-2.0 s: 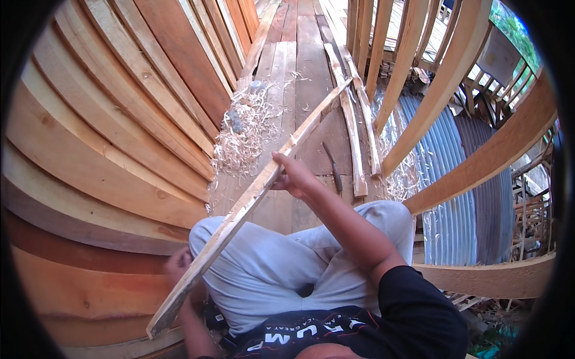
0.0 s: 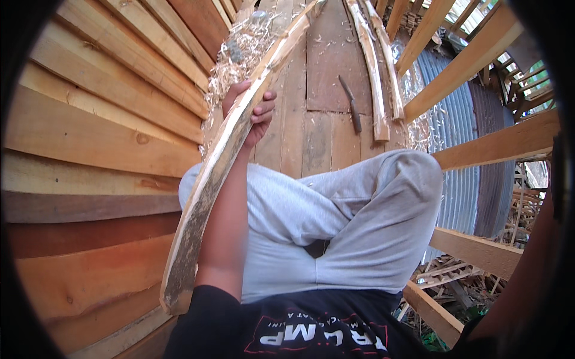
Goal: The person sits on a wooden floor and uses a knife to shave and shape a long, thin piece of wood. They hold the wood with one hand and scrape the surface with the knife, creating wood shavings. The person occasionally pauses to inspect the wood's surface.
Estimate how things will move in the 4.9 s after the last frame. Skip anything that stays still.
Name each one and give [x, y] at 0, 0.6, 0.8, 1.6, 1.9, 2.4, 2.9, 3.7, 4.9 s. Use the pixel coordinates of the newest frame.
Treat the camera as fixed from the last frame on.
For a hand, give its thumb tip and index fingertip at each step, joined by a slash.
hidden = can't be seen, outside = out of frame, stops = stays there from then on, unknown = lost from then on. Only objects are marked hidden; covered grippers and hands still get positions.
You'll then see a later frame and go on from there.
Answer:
long whittled wooden stick: [235, 126] [245, 114] [242, 112] [257, 76] [259, 73] [263, 89] [264, 91] [274, 95] [275, 89]
dark-handled knife: [351, 104] [351, 104] [351, 104] [352, 103] [349, 103] [350, 98] [345, 102] [321, 64] [319, 67]
left hand: [244, 83]/[269, 84] [243, 83]/[269, 84] [244, 82]/[269, 81] [243, 73]/[268, 73] [238, 72]/[267, 71] [249, 84]/[278, 84] [255, 79]/[282, 85] [265, 84]/[296, 102] [262, 88]/[289, 100]

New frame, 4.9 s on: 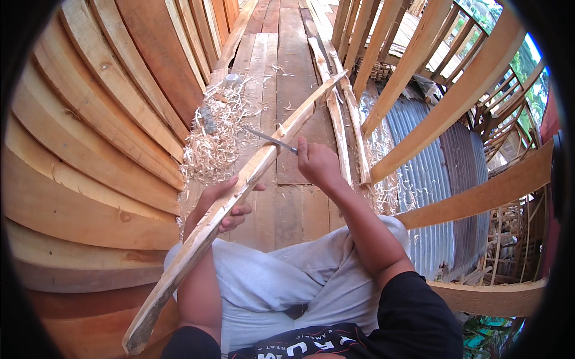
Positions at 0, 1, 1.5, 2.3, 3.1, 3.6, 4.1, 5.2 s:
long whittled wooden stick: [246, 180] [249, 190] [245, 194] [245, 191] [246, 193] [244, 198] [242, 201] [248, 197]
dark-handled knife: [287, 147] [283, 146] [317, 112] [293, 141] [335, 136] [300, 115] [271, 166] [292, 152]
left hand: [234, 179]/[260, 188] [240, 192]/[266, 202] [238, 189]/[264, 202] [237, 186]/[261, 196] [239, 185]/[262, 194] [242, 184]/[264, 196] [239, 186]/[264, 201] [240, 188]/[259, 187]
right hand: [296, 145]/[302, 161] [299, 143]/[306, 162] [331, 117]/[334, 130] [289, 146]/[310, 155] [338, 120]/[336, 142] [303, 130]/[305, 130] [294, 152]/[304, 168] [299, 153]/[303, 172]

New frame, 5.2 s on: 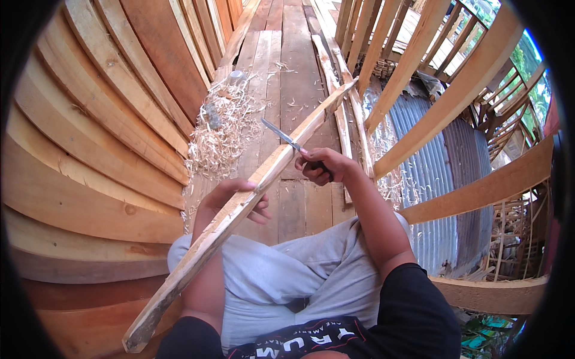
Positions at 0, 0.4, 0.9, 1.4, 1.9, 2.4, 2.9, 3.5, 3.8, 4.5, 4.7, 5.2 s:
long whittled wooden stick: [252, 190] [257, 179] [254, 180] [255, 181] [256, 182] [258, 183] [251, 188] [248, 188] [249, 190] [244, 195] [230, 192] [230, 188]
dark-handled knife: [296, 146] [291, 141] [291, 139] [301, 127] [296, 136] [344, 135] [287, 134] [310, 138] [307, 144] [312, 134] [297, 122] [284, 131]
left hand: [244, 181]/[263, 180] [257, 165]/[279, 184] [253, 166]/[277, 185] [250, 170]/[276, 188] [252, 171]/[275, 187] [253, 174]/[273, 185] [252, 173]/[272, 183] [254, 168]/[275, 184] [255, 172]/[274, 185] [253, 182]/[276, 182] [231, 183]/[261, 183] [233, 179]/[255, 181]
right hand: [302, 147]/[306, 166] [295, 145]/[306, 164] [297, 141]/[306, 159] [311, 132]/[312, 140] [302, 143]/[311, 146] [348, 127]/[337, 138] [299, 144]/[303, 138] [324, 149]/[326, 142] [323, 159]/[321, 153] [319, 146]/[324, 142] [307, 131]/[308, 134] [292, 139]/[297, 137]

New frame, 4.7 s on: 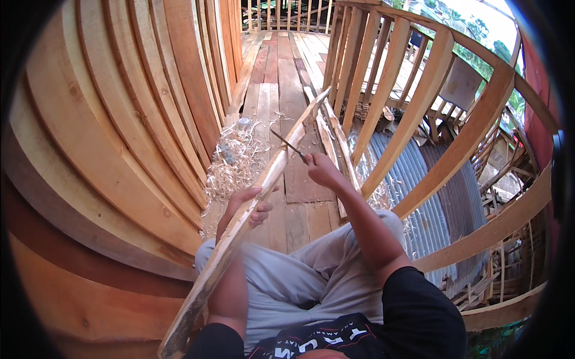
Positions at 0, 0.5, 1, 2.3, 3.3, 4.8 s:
dark-handled knife: [298, 153] [289, 161] [292, 154] [293, 156] [283, 172] [270, 183]
left hand: [258, 188]/[277, 192] [256, 190]/[270, 194] [256, 193]/[271, 198] [255, 194]/[266, 197] [256, 178]/[275, 192] [260, 193]/[270, 204]
right hand: [306, 158]/[307, 162] [295, 166]/[298, 166] [300, 157]/[301, 159] [302, 158]/[302, 161] [291, 177]/[292, 178] [278, 175]/[287, 188]

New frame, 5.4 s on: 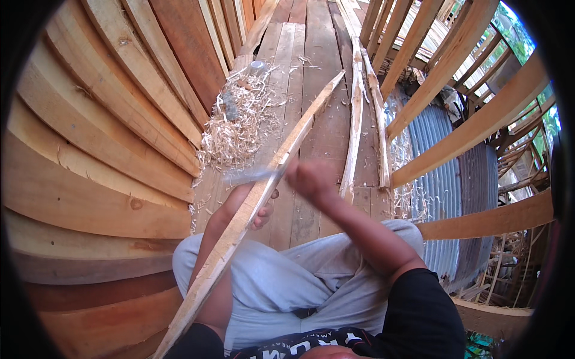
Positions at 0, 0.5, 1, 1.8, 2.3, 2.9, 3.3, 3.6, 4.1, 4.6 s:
dark-handled knife: [270, 173] [280, 156] [279, 156] [282, 155] [297, 141] [288, 147] [359, 140] [315, 96] [297, 140] [275, 171]
right hand: [289, 159]/[300, 177] [300, 146]/[306, 157] [291, 148]/[308, 164] [291, 158]/[301, 170] [308, 147]/[311, 146] [295, 142]/[314, 165] [374, 120]/[363, 136] [324, 108]/[327, 112] [306, 146]/[316, 159] [297, 154]/[308, 172]

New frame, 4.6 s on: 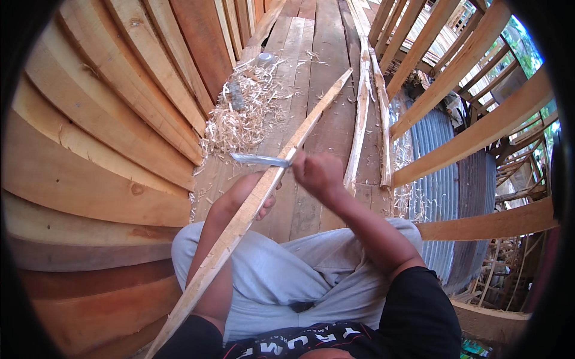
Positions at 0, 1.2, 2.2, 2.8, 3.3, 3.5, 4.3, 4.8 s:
long whittled wooden stick: [256, 197] [257, 190] stops
dark-handled knife: [280, 162] [275, 159] [291, 143] [296, 144] [293, 145] [290, 139] [299, 132] [311, 122]
right hand: [303, 147]/[313, 166] [300, 149]/[307, 166] [309, 136]/[315, 150] [312, 134]/[318, 152] [305, 141]/[311, 155] [314, 135]/[317, 149] [313, 130]/[318, 148] [320, 128]/[326, 144]

